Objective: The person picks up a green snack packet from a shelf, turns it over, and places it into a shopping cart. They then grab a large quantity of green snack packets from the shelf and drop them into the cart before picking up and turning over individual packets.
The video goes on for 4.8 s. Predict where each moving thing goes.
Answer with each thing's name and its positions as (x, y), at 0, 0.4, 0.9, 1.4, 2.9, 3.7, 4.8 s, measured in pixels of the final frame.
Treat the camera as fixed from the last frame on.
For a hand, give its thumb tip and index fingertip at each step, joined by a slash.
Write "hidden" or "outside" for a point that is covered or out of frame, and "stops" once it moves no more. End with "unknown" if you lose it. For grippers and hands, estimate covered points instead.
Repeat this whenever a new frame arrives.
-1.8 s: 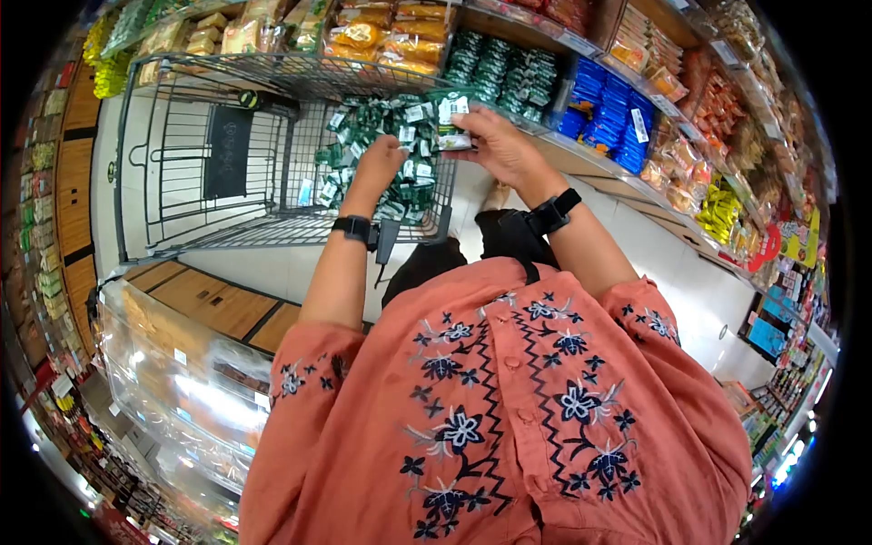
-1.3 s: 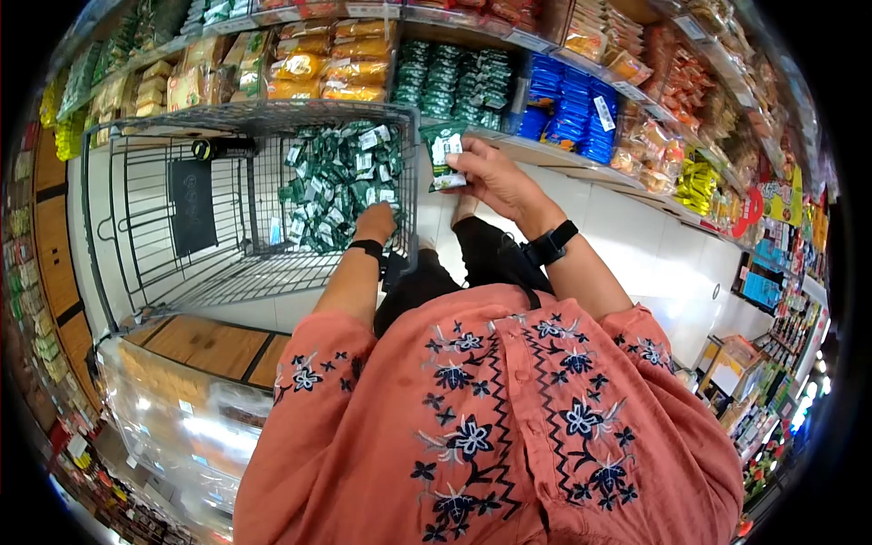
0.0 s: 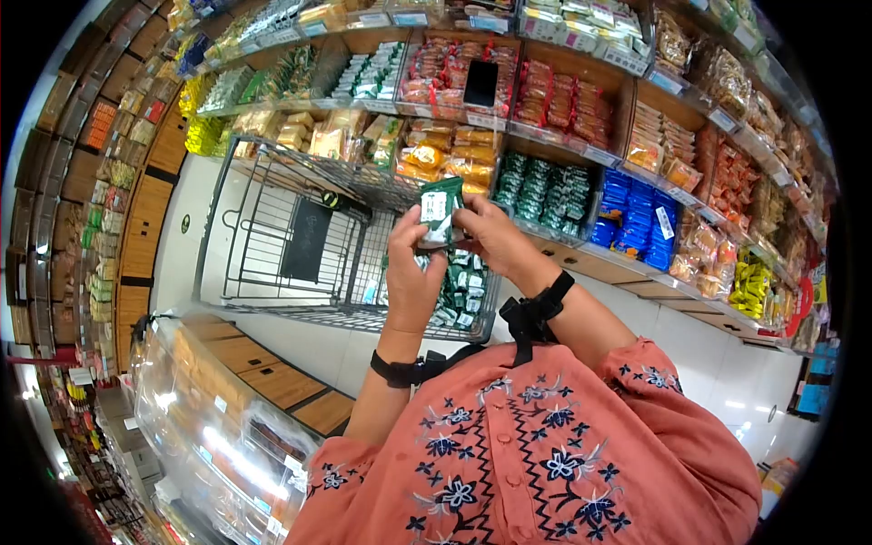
small stack of green snack packets: (439, 213) (448, 201) (457, 190) (469, 189) (574, 206) (571, 214) (571, 214)
left hand: (437, 252)/(422, 229) (452, 243)/(434, 218) (457, 228)/(442, 203) (473, 194)/(463, 182) (575, 225)/(582, 201) (564, 214)/(549, 198) (563, 202)/(545, 193)
right hand: (452, 211)/(446, 201) (466, 201)/(457, 188) (467, 188)/(462, 177) (486, 187)/(475, 185) (612, 218)/(591, 233) (612, 224)/(593, 237) (591, 227)/(579, 240)

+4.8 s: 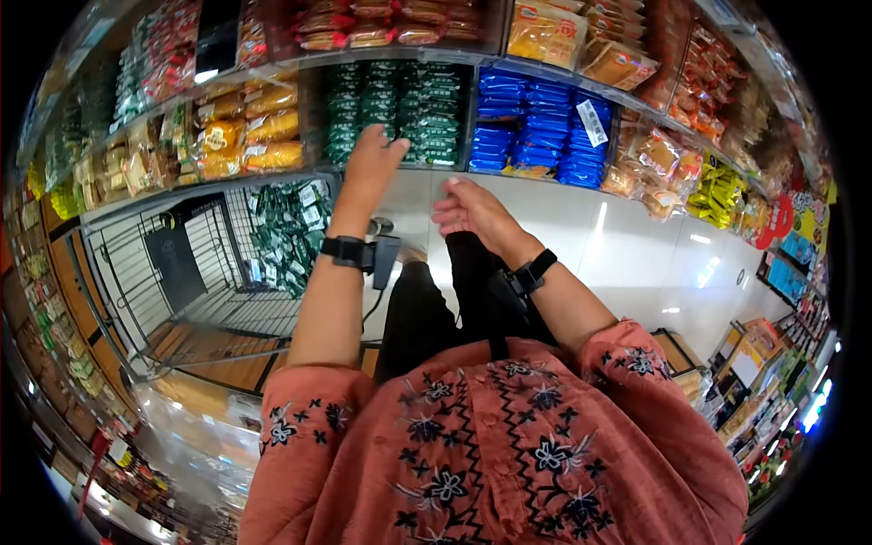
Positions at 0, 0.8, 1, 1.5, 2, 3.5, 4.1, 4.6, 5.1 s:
bunch of green snack packets: hidden hidden hidden (279, 189) (286, 237) (313, 266) (249, 354) (240, 383) (255, 382)
green snack packet with white label: hidden hidden hidden hidden hidden (260, 277) (233, 375) (224, 401) hidden
left hand: (405, 142)/(380, 128) (281, 255)/(273, 247) (292, 222)/(278, 209) (290, 194)/(287, 181) (277, 255)/(286, 244) (262, 290)/(256, 268) (247, 389)/(222, 356) (234, 418)/(202, 383) (246, 404)/(232, 374)
right hand: (454, 178)/(443, 191) (323, 283)/(326, 283) (329, 285)/(331, 286) (354, 271)/(355, 274) (310, 253)/(318, 235) (309, 258)/(303, 253) (244, 349)/(245, 343) (229, 379)/(235, 373) (238, 371)/(246, 368)

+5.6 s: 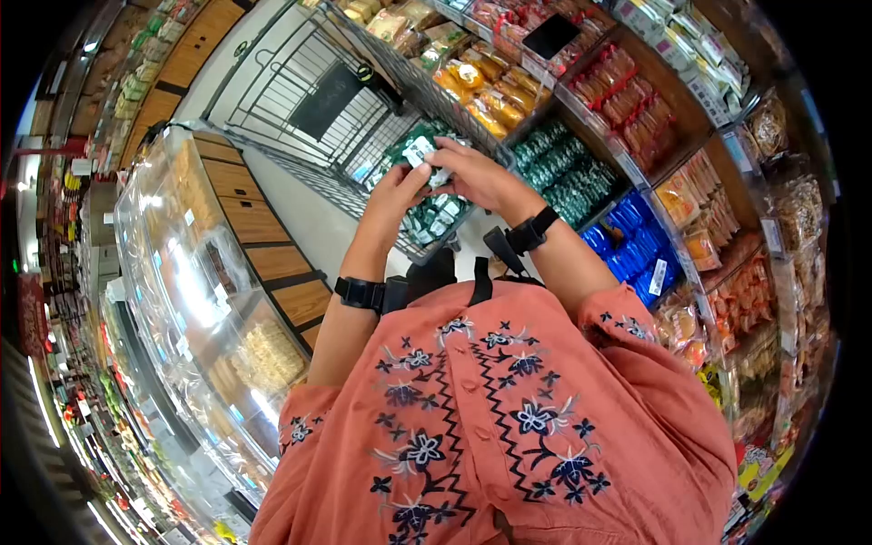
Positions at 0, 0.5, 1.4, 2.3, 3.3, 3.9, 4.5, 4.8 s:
bunch of green snack packets: (424, 158) (353, 146) (343, 157) (342, 166) (379, 151) (412, 158) (410, 127) (413, 124)
green snack packet with white label: hidden hidden hidden hidden (447, 157) (454, 156) (417, 123) hidden
left hand: (425, 166)/(426, 169) (333, 149)/(360, 145) (329, 153)/(349, 149) (331, 163)/(346, 162) (372, 146)/(385, 146) (408, 149)/(410, 147) (396, 132)/(418, 129) (397, 119)/(420, 115)
right hand: (432, 148)/(429, 146) (464, 175)/(467, 172) (473, 187)/(474, 189) (467, 192)/(466, 193) (459, 159)/(462, 158) (461, 131)/(459, 136) (432, 145)/(432, 135) (433, 152)/(430, 140)

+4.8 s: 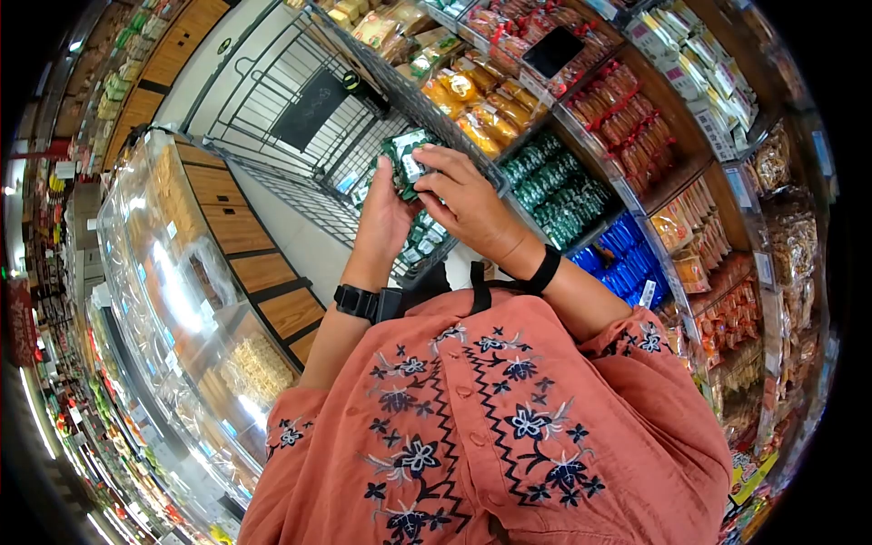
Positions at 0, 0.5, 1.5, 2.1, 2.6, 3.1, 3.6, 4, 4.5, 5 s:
bunch of green snack packets: (406, 163) (414, 170) (416, 200) (379, 189) (395, 185) (403, 185) (460, 179) (479, 181) (503, 176) (471, 159)
left hand: (389, 157)/(414, 151) (396, 167)/(419, 158) (387, 178)/(405, 167) (350, 184)/(394, 173) (367, 184)/(407, 177) (395, 188)/(413, 178) (472, 199)/(444, 150) (485, 207)/(467, 154) (495, 217)/(484, 153) (465, 198)/(453, 136)
right hand: (428, 197)/(425, 186) (453, 172)/(444, 153) (425, 213)/(430, 175) (426, 137)/(424, 140) (397, 172)/(407, 164) (415, 163)/(414, 178) (479, 146)/(448, 159) (506, 150)/(472, 154) (537, 153)/(503, 142) (512, 141)/(478, 130)

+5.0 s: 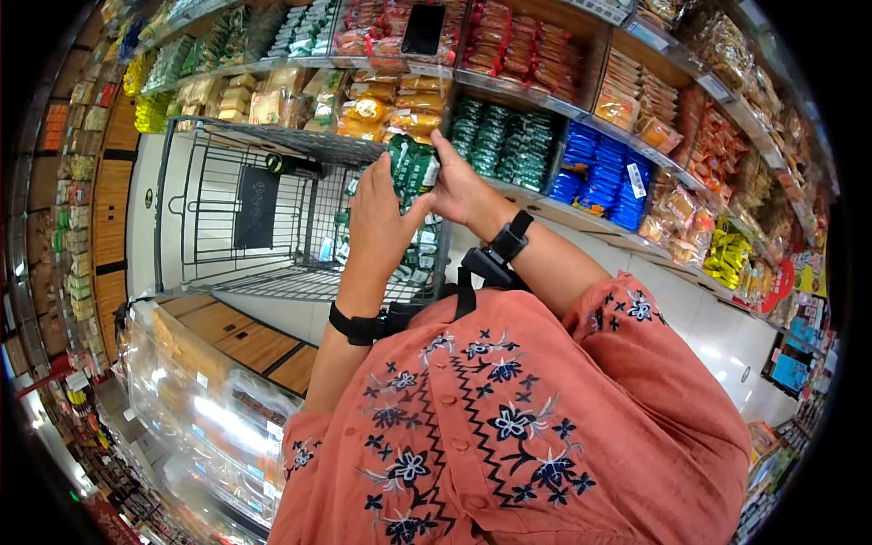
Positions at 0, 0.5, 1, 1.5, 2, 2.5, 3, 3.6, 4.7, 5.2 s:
bunch of green snack packets: (413, 166) (395, 172) (454, 182) (506, 156) (490, 101) (478, 107) (489, 112) hidden hidden hidden
left hand: (430, 202)/(386, 158) (384, 183)/(394, 174) (457, 194)/(444, 184) (513, 170)/(481, 150) (411, 228)/(394, 225) (430, 232)/(418, 228) (434, 239)/(426, 235) (429, 247)/(420, 246) (421, 266)/(413, 262) (419, 267)/(412, 264)
right hand: (437, 129)/(403, 139) (425, 150)/(399, 170) (466, 183)/(456, 179) (514, 150)/(506, 155) (473, 120)/(479, 97) (469, 120)/(470, 89) (477, 121)/(489, 99) (475, 119)/(488, 108) (475, 121)/(490, 120) (479, 134)/(484, 143)

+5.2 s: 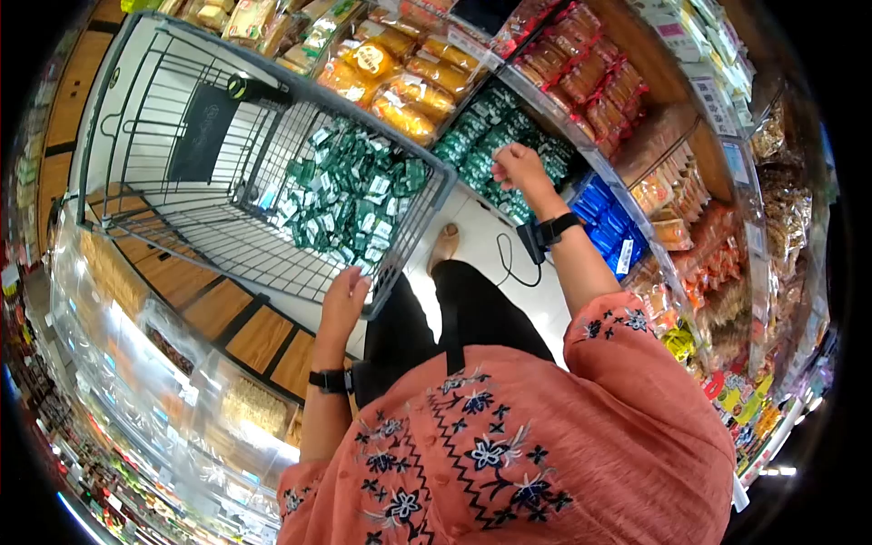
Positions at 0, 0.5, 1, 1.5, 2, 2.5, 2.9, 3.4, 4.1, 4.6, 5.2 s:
green snack packet with white label: hidden hidden (381, 164) (350, 200) (308, 236) (250, 228) (250, 234) (260, 229) (243, 226) (216, 238) (196, 265)
green snack packet with white label: hidden hidden hidden hidden hidden hidden hidden (402, 182) (320, 188) (239, 233) (210, 274)
left hand: (366, 280)/(358, 270) (286, 271)/(297, 263) (261, 283)/(273, 276) (270, 241)/(281, 232) (296, 236)/(306, 226) (236, 226)/(267, 222) (249, 235)/(274, 222) (250, 227)/(282, 216) (230, 219)/(262, 211) (202, 233)/(233, 221) (179, 259)/(208, 244)
right hand: (495, 150)/(495, 161) (345, 158)/(351, 148) (382, 183)/(383, 171) (361, 194)/(369, 195) (312, 226)/(321, 230) (396, 180)/(409, 163) (404, 180)/(416, 166) (393, 178)/(402, 170) (313, 191)/(320, 167) (243, 224)/(257, 230) (206, 261)/(203, 261)

